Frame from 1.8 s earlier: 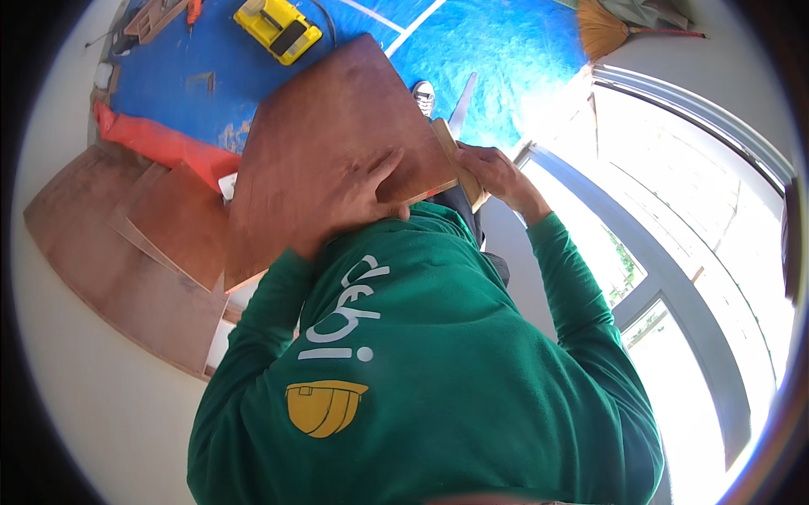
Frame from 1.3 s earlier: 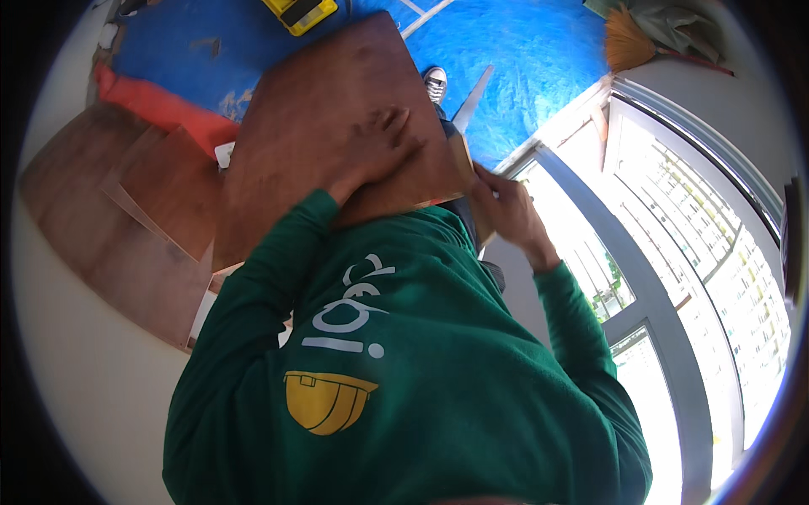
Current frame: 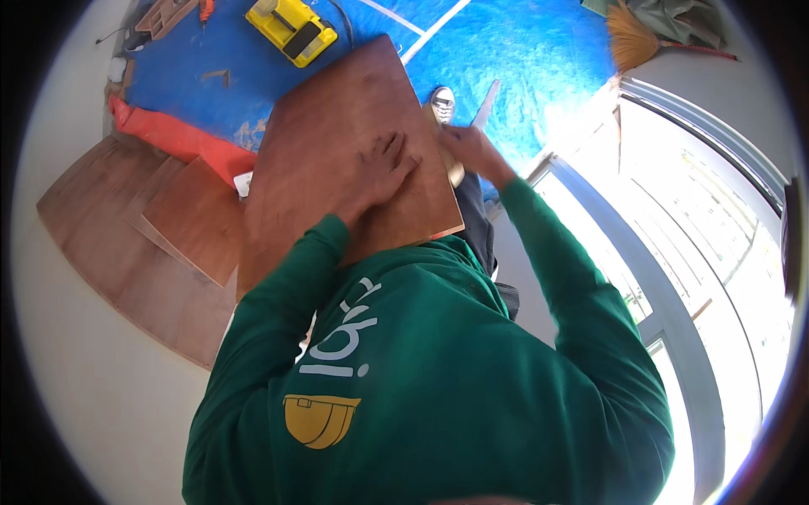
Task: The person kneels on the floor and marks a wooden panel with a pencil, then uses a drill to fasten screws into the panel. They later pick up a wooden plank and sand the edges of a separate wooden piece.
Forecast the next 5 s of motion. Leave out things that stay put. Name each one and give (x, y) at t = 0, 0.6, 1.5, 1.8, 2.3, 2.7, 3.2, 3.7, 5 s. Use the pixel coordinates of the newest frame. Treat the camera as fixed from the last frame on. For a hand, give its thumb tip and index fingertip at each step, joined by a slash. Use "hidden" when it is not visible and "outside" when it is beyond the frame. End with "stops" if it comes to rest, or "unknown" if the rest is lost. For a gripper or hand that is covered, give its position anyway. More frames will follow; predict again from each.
large brown plywood panel: (344, 154) (345, 153) (344, 158) (351, 161) (358, 168) (340, 170) (352, 162) (344, 163) (340, 156)
small wooden hand plane: (445, 146) (436, 129) (453, 216) (429, 144) (443, 175) (457, 209) (426, 129) (445, 178) (444, 178)
left hand: (414, 164)/(401, 137) (411, 148)/(395, 125) (406, 153)/(387, 129) (409, 159)/(390, 129) (414, 232)/(412, 181) (423, 242)/(417, 187) (410, 232)/(412, 181) (418, 241)/(414, 184) (419, 245)/(416, 189)
right hand: (442, 135)/(441, 135) (431, 118)/(432, 116) (454, 216)/(458, 192) (427, 135)/(425, 134) (437, 163)/(445, 167) (454, 199)/(462, 200) (423, 116)/(430, 124) (441, 163)/(447, 168) (440, 166)/(449, 174)

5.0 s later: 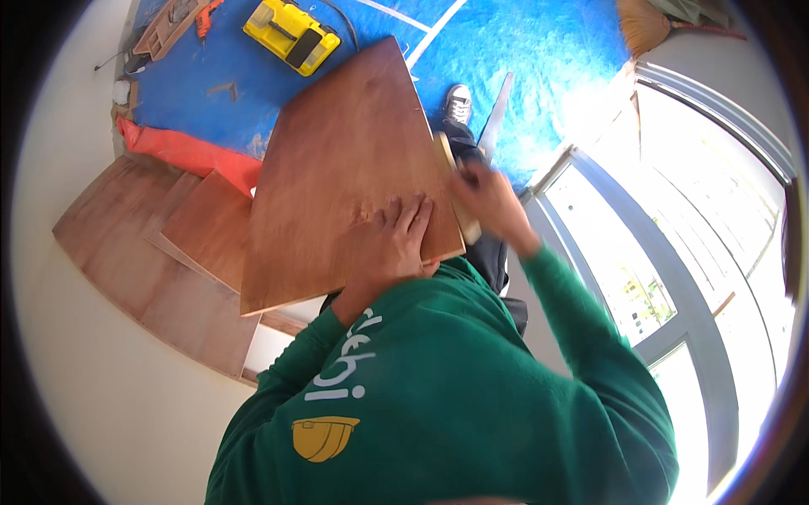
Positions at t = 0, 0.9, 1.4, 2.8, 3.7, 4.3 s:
large brown plywood panel: (346, 170) (351, 152) (352, 147) (351, 131) (359, 141) (363, 139)
small wooden hand plane: (456, 187) (415, 78) (449, 174) (412, 72) (423, 105) (437, 146)
left hand: (433, 258)/(427, 201) (426, 264)/(430, 236) (437, 276)/(431, 226) (432, 274)/(430, 240) (425, 270)/(425, 239) (428, 275)/(426, 232)
right hand: (451, 175)/(462, 182) (407, 71)/(419, 77) (444, 165)/(455, 167) (403, 64)/(415, 70) (414, 94)/(424, 101) (431, 138)/(440, 148)

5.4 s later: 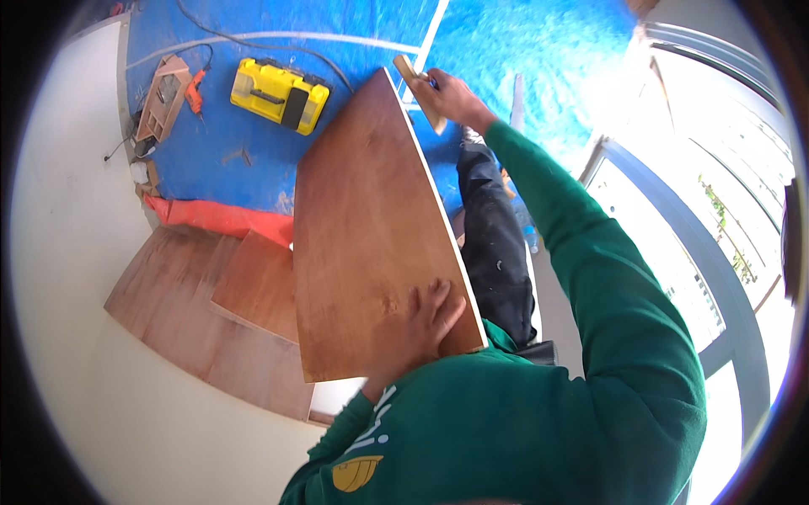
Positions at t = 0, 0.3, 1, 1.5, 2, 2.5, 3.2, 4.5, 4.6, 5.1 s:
large brown plywood panel: (370, 225) (379, 282) (379, 282) (379, 282) (379, 282) (379, 282) (379, 282) (293, 322) (292, 325) (286, 318)
small wooden hand plane: (421, 93) (446, 161) (349, 70) (375, 103) (364, 101) (400, 104) (416, 98) (496, 191) (496, 215) (509, 162)
left hand: (457, 341)/(455, 295) (378, 191)/(383, 149) (365, 33)/(335, 30) (361, 54)/(373, 53) (336, 51)/(354, 49) (435, 77)/(395, 52) (444, 58)/(410, 34) (371, 264)/(352, 248) (373, 270)/(354, 254) (377, 263)/(361, 244)
right hand: (414, 84)/(424, 82) (453, 156)/(449, 146) (400, 80)/(408, 34) (384, 88)/(385, 84) (456, 64)/(456, 53) (411, 84)/(415, 82) (435, 83)/(423, 80) (498, 226)/(486, 164) (500, 262)/(488, 182) (534, 158)/(496, 151)

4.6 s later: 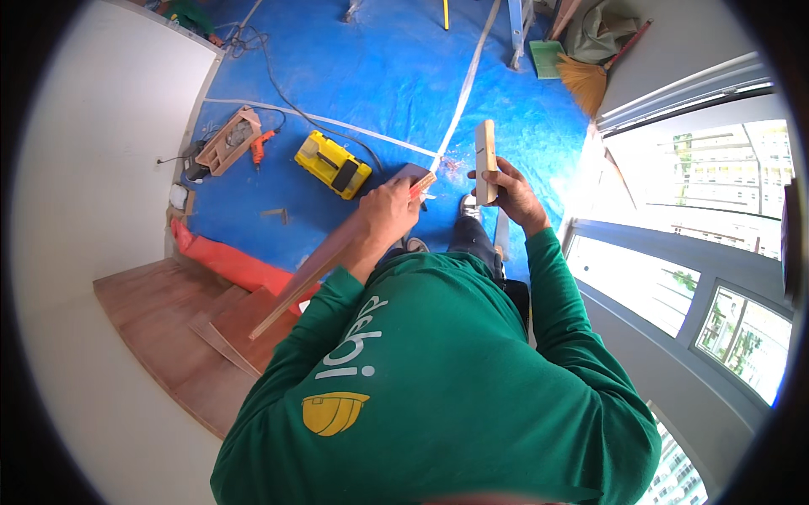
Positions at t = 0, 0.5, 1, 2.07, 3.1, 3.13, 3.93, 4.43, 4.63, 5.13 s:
large brown plywood panel: (349, 237) (345, 232) (338, 235) (379, 229) (385, 239) (385, 239) (387, 225) stops
small wooden hand plane: (485, 162) (488, 140) (478, 134) (465, 204) (506, 239) (502, 236) (462, 201) (492, 232) (465, 206) (490, 226)
left hand: (420, 197)/(409, 190) (423, 192)/(414, 185) (421, 192)/(410, 185) (455, 250)/(443, 222) (464, 260)/(455, 234) (464, 259)/(454, 233) (461, 253)/(449, 223) (461, 255)/(448, 220) (459, 261)/(447, 227) (467, 258)/(455, 224)
right hand: (490, 173)/(481, 158) (497, 128)/(483, 143) (484, 119)/(473, 135) (460, 197)/(461, 196) (495, 226)/(495, 216) (491, 220)/(490, 212) (450, 188)/(451, 191) (484, 218)/(482, 206) (455, 193)/(453, 188) (481, 213)/(479, 202)

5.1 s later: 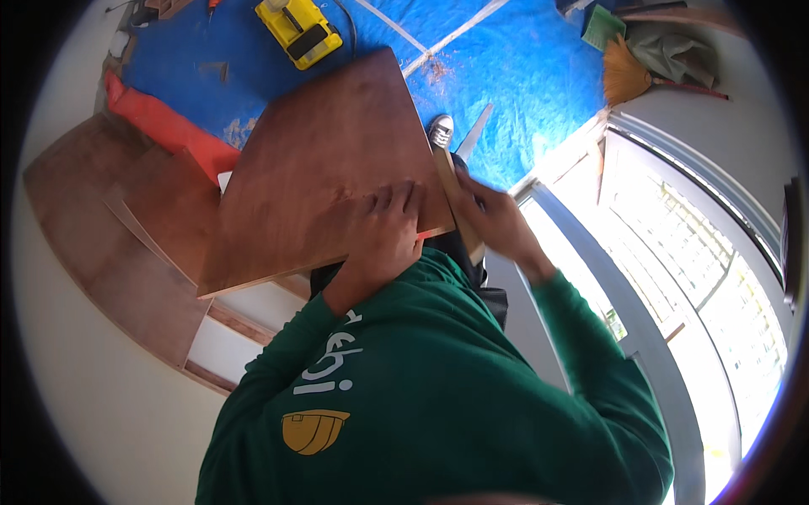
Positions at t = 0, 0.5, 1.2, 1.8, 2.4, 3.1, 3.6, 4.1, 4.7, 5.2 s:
large brown plywood panel: (334, 164) (330, 149) (334, 153) (336, 148) (338, 147) (337, 144) (339, 149) (341, 138) (346, 140) (348, 137)
small wooden hand plane: (459, 205) (447, 177) (433, 146) (441, 176) (417, 106) (410, 89) (415, 107) (423, 142) (404, 91) (407, 105)
left hand: (416, 230)/(417, 187) (406, 239)/(410, 182) (412, 245)/(413, 193) (412, 248)/(418, 201) (412, 246)/(417, 212) (413, 252)/(416, 218) (408, 253)/(414, 222) (405, 253)/(412, 221) (402, 252)/(407, 220) (393, 244)/(400, 216)
right hand: (456, 188)/(458, 164) (401, 113)/(403, 113) (428, 134)/(431, 142) (439, 160)/(439, 162) (412, 98)/(417, 108) (403, 79)/(407, 91) (407, 96)/(410, 101) (420, 131)/(421, 131) (399, 79)/(405, 91) (404, 93)/(408, 108)

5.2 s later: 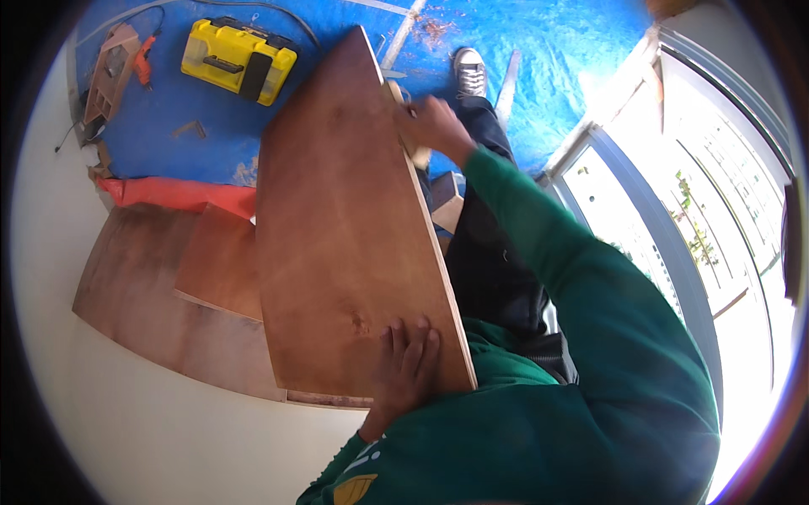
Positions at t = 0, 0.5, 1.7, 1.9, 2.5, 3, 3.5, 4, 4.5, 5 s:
large brown plywood panel: (348, 212) (344, 216) (342, 209) (345, 225) (340, 320) stops
small wooden hand plane: (407, 124) (445, 250) (386, 71) (390, 67) (432, 291) (441, 279) (507, 221) (481, 271) (411, 257) (386, 283)
left hand: (430, 356)/(431, 329) (431, 356)/(430, 328) (436, 362)/(431, 330) (452, 361)/(443, 325) (392, 302)/(394, 217) (408, 310)/(442, 190) (579, 139)/(518, 107) (563, 352)/(496, 173) (590, 419)/(183, 137) (133, 410)/(261, 76)
right hand: (396, 112)/(410, 124) (438, 228)/(443, 219) (371, 61)/(387, 64) (384, 54)/(392, 56) (446, 296)/(436, 268) (481, 299)/(454, 208) (558, 280)/(529, 155) (535, 294)/(499, 225) (518, 297)/(480, 112) (414, 440)/(374, 221)

